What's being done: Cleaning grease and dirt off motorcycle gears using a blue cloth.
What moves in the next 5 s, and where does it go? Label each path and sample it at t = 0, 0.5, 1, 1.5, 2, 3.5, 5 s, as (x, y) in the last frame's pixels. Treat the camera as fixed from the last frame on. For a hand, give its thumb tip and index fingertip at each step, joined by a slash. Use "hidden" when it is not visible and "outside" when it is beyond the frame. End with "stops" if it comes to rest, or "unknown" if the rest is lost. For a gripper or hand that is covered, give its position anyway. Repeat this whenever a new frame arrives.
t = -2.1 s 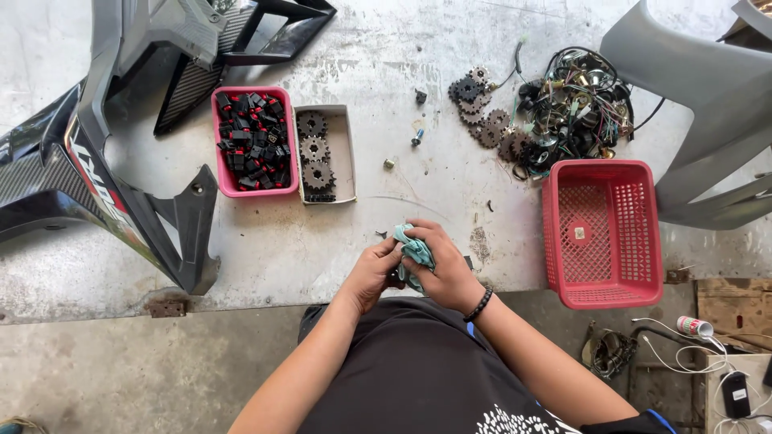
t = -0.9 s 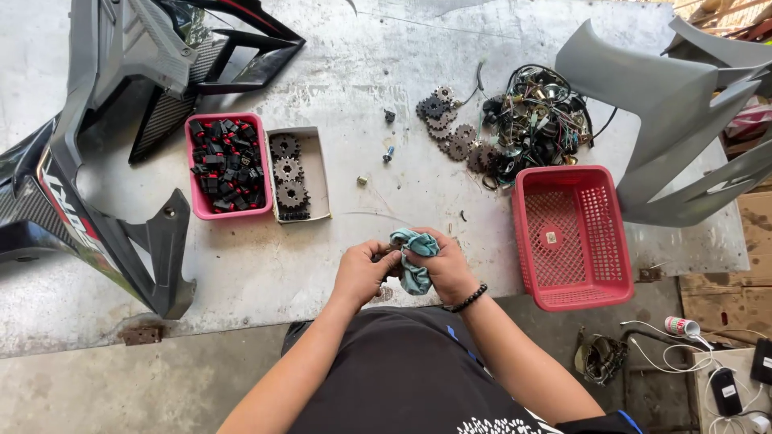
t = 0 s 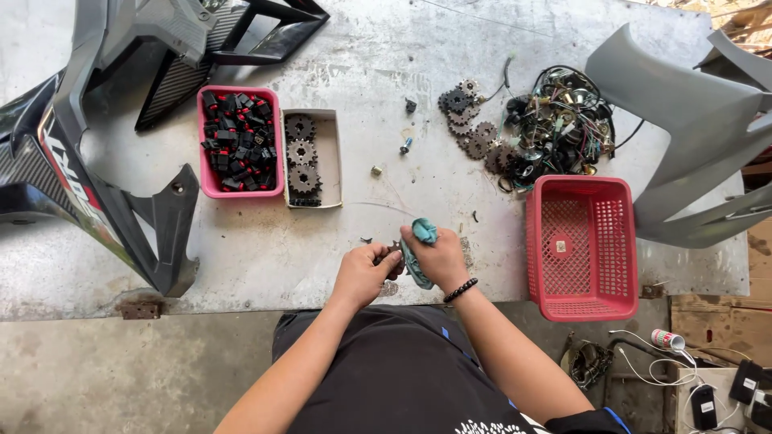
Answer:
light blue cloth: (419, 247) (361, 238) (333, 247) (312, 177) (293, 153) (424, 248) (415, 226)
rusty brown gear: (394, 252) (354, 251) (330, 228) (318, 152) (297, 125) (290, 123) (290, 123)
dark steel gear: (393, 268) hidden hidden hidden (254, 171) hidden hidden
left hand: (399, 254)/(399, 265) (343, 247)/(348, 257) (304, 222)/(310, 225) (273, 170)/(277, 168) (262, 164)/(265, 159) (381, 224)/(420, 222) (384, 222)/(420, 231)
right hand: (400, 230)/(414, 249) (346, 224)/(355, 232) (322, 222)/(323, 215) (307, 142)/(314, 147) (282, 127)/(292, 115) (403, 242)/(411, 228) (402, 214)/(405, 213)

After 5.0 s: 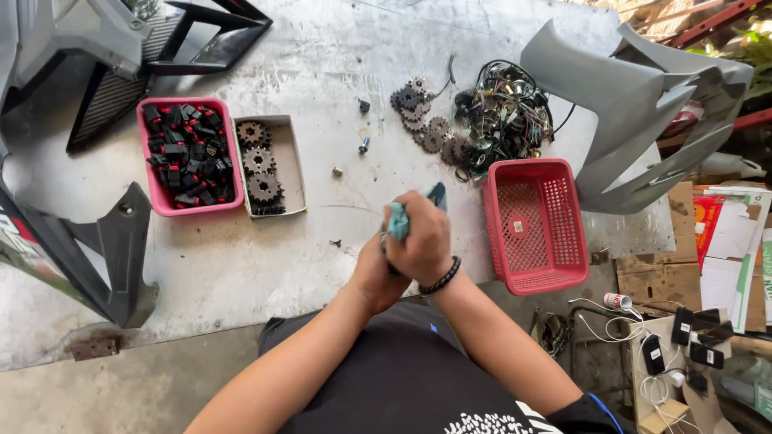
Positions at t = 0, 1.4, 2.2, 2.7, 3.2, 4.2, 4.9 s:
light blue cloth: (401, 221) (414, 229) (349, 235) (298, 213) (270, 170) (411, 98) (425, 113)
dark steel gear: hidden (381, 253) (315, 235) (263, 188) (251, 153) (264, 156) (264, 156)
small silver gear: (417, 86) (417, 86) (417, 86) (417, 86) (417, 86) (410, 90) (419, 105)
left hand: (368, 221)/(405, 226) (331, 217)/(393, 198) (275, 205)/(318, 181) (235, 160)/(248, 156) (239, 175)/(237, 168) (388, 137)/(381, 131) (390, 122)/(381, 120)
right hand: (387, 210)/(390, 210) (409, 209)/(403, 203) (327, 242)/(345, 204) (282, 191)/(286, 192) (264, 157)/(272, 160) (414, 98)/(420, 76) (421, 100)/(422, 100)

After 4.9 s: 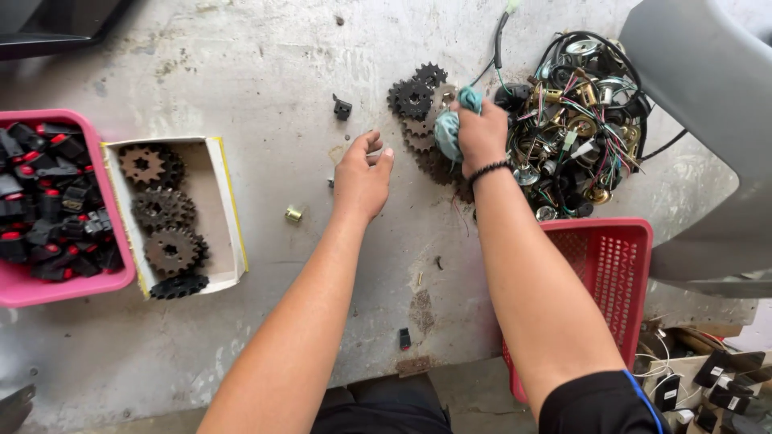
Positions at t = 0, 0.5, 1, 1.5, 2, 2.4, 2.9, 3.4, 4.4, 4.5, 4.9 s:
light blue cloth: (452, 127) (350, 306) outside outside outside outside outside outside outside outside outside
small silver gear: (448, 96) (348, 231) (324, 288) (295, 360) (289, 380) (284, 399) (278, 424) (282, 427) outside outside (224, 312)
left hand: (388, 153)/(376, 138) (312, 234)/(357, 225) (245, 386)/(283, 367) outside/(300, 400) outside/(329, 433) outside/(293, 415) outside/(283, 411) outside/(286, 411) outside/(268, 404) outside/(234, 399) (168, 350)/(228, 330)
right hand: (450, 104)/(452, 102) (335, 275)/(344, 272) outside outside outside outside outside outside outside outside outside/(207, 409)

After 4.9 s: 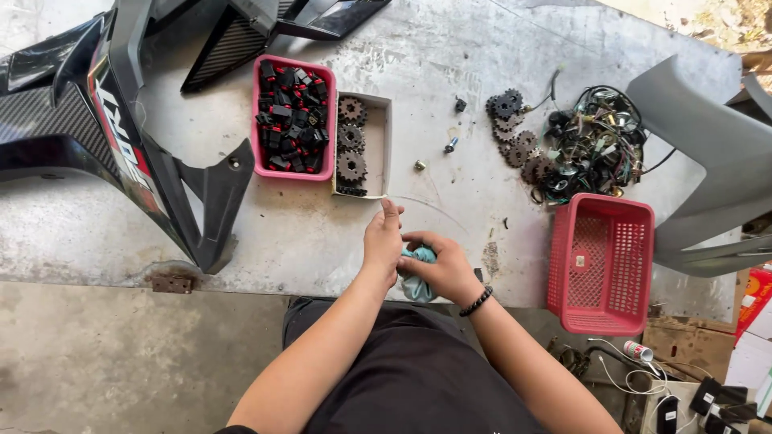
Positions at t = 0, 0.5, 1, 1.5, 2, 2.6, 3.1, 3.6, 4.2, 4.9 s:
light blue cloth: (419, 271) (373, 197) (371, 193) (411, 189) (499, 195) (498, 214) (500, 199) (474, 221) (460, 221) (506, 246)
small silver gear: (400, 199) (369, 155) (351, 154) (375, 158) stops
gray-brown gear: (517, 153) (517, 153) (517, 153) (517, 153) (517, 153) (487, 184) (495, 180) (433, 205) (444, 222) (461, 246)
left hand: (385, 199)/(401, 210) (331, 159)/(331, 160) (349, 165)/(345, 163) (397, 156)/(391, 152) (487, 164)/(476, 159) (493, 177)/(480, 174) (473, 188)/(461, 185) (436, 172)/(449, 171) (426, 187)/(469, 185) (451, 220)/(490, 215)
right hand: (398, 263)/(401, 241) (372, 156)/(376, 155) (361, 160)/(364, 149) (411, 158)/(415, 152) (508, 164)/(516, 158) (496, 183)/(501, 179) (492, 182)/(513, 172) (477, 203)/(479, 201) (443, 235)/(451, 222) (500, 262)/(502, 248)

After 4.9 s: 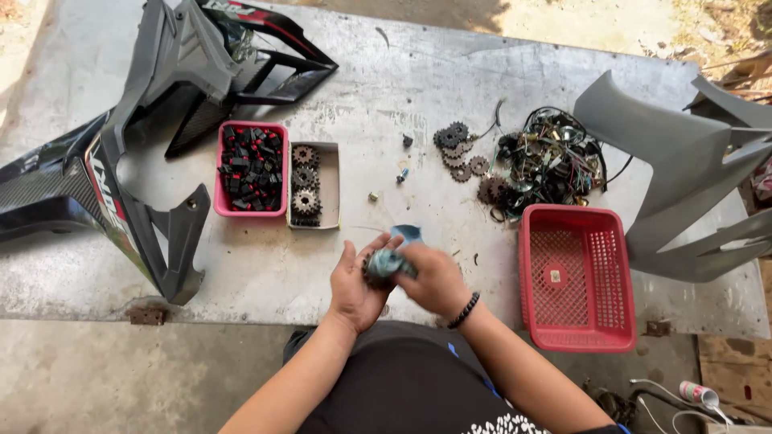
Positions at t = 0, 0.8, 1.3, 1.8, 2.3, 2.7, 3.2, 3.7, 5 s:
light blue cloth: (391, 259) (380, 252) (383, 264) (390, 247) (385, 244) (379, 259) (375, 265) (376, 253) (349, 227)
gray-brown gear: (374, 269) (372, 261) (370, 256) (374, 262) (374, 260) (369, 260) (362, 261) (349, 260) (344, 196)
left hand: (341, 240)/(386, 232) (348, 227)/(395, 228) (337, 222)/(383, 225) (348, 226)/(387, 232) (356, 225)/(393, 229) (355, 223)/(394, 229) (340, 225)/(381, 232) (331, 214)/(353, 236) (329, 209)/(329, 211)
right hand: (387, 276)/(387, 261) (376, 262)/(377, 250) (382, 277)/(381, 261) (391, 257)/(393, 245) (382, 255)/(384, 238) (379, 274)/(375, 255) (374, 279)/(372, 268) (370, 245)/(371, 240) (339, 201)/(349, 209)

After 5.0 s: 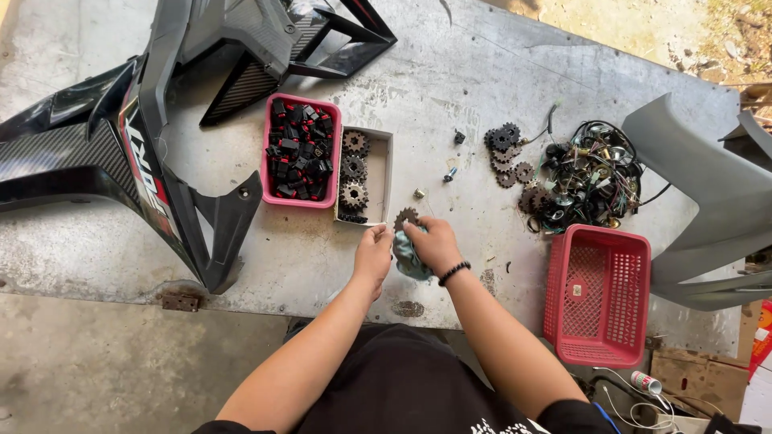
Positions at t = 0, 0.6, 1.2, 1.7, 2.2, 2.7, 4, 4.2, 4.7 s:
light blue cloth: (410, 254) (396, 243) (391, 229) (396, 241) (405, 240) (465, 217) (460, 261) (458, 294) (488, 270)
gray-brown gear: (408, 221) (376, 198) (377, 194) (382, 198) (382, 200) (390, 204) stops
black gear: (498, 139) (498, 139) (498, 139) (498, 139) (498, 139) (498, 139) (447, 238) (441, 264) (435, 261)
left hand: (390, 231)/(384, 229) (380, 218)/(377, 209) (384, 221)/(380, 205) (390, 216)/(382, 197) (396, 215)/(386, 204) (470, 204)/(462, 192) (446, 225)/(458, 229) (449, 242)/(447, 280) (453, 238)/(471, 245)
right hand: (405, 227)/(409, 233) (380, 207)/(383, 208) (381, 209)/(384, 208) (390, 210)/(385, 209) (395, 207)/(390, 207) (472, 194)/(471, 193) (457, 248)/(454, 242) (455, 282)/(449, 276) (504, 262)/(509, 244)

